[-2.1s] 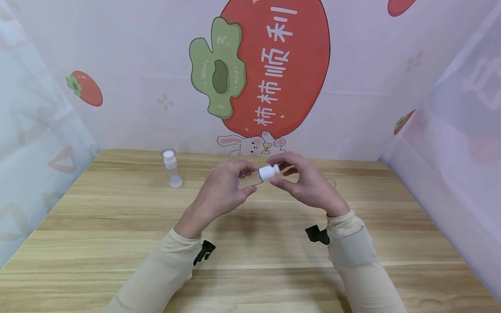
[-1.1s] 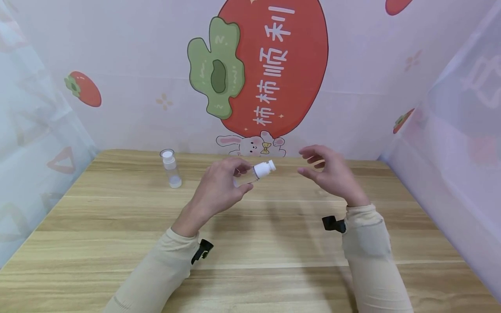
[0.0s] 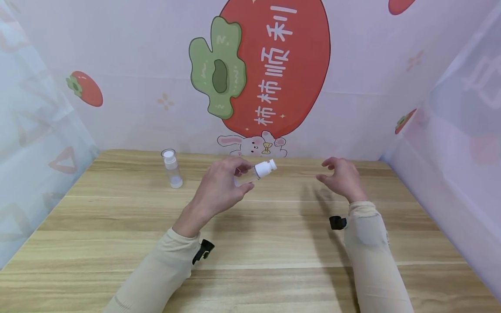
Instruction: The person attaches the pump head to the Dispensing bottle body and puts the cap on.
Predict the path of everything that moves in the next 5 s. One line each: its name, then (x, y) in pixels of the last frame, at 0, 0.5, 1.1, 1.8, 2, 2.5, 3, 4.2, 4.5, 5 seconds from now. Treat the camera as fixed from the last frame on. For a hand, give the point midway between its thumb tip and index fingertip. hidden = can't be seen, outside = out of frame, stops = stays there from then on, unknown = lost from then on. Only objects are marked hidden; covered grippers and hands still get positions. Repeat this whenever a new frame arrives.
clear plastic cap: (330, 186) (330, 186) (327, 185) (327, 185) (326, 185) (329, 182) (328, 175) (304, 163) (300, 163) (294, 164)
right hand: (317, 172) (319, 179) (319, 184) (320, 186) (319, 186) (321, 184) (320, 176) (300, 165) (297, 164) (291, 165)

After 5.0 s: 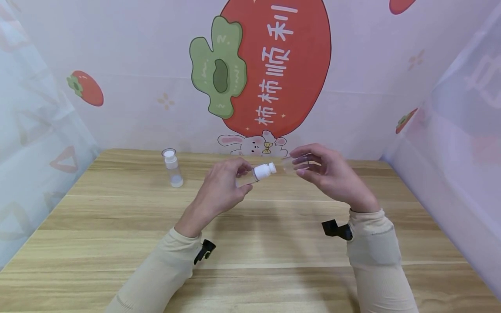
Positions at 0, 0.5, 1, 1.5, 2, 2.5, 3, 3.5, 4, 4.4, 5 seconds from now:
clear plastic cap: (295, 164) (290, 165) (288, 166) (285, 166) (282, 168) (279, 168) (277, 169) (274, 171) (272, 172) stops
right hand: (292, 165) (287, 165) (284, 167) (280, 168) (277, 170) (275, 171) (272, 172) (270, 172) (268, 173) stops

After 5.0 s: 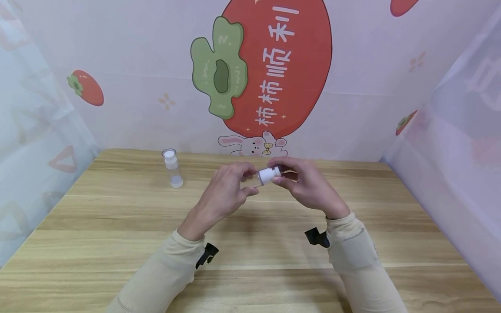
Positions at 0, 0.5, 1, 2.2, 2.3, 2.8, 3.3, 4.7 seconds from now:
clear bottle with white pump head: (258, 178) (258, 179) (257, 179) (255, 178) (253, 178) (243, 170) (229, 164) (211, 173)
clear plastic cap: (271, 174) (270, 175) (270, 174) (268, 173) (266, 173) (254, 162) (237, 155) (211, 161)
left hand: (254, 185) (255, 185) (255, 185) (252, 185) (251, 184) (239, 174) (227, 166) (208, 171)

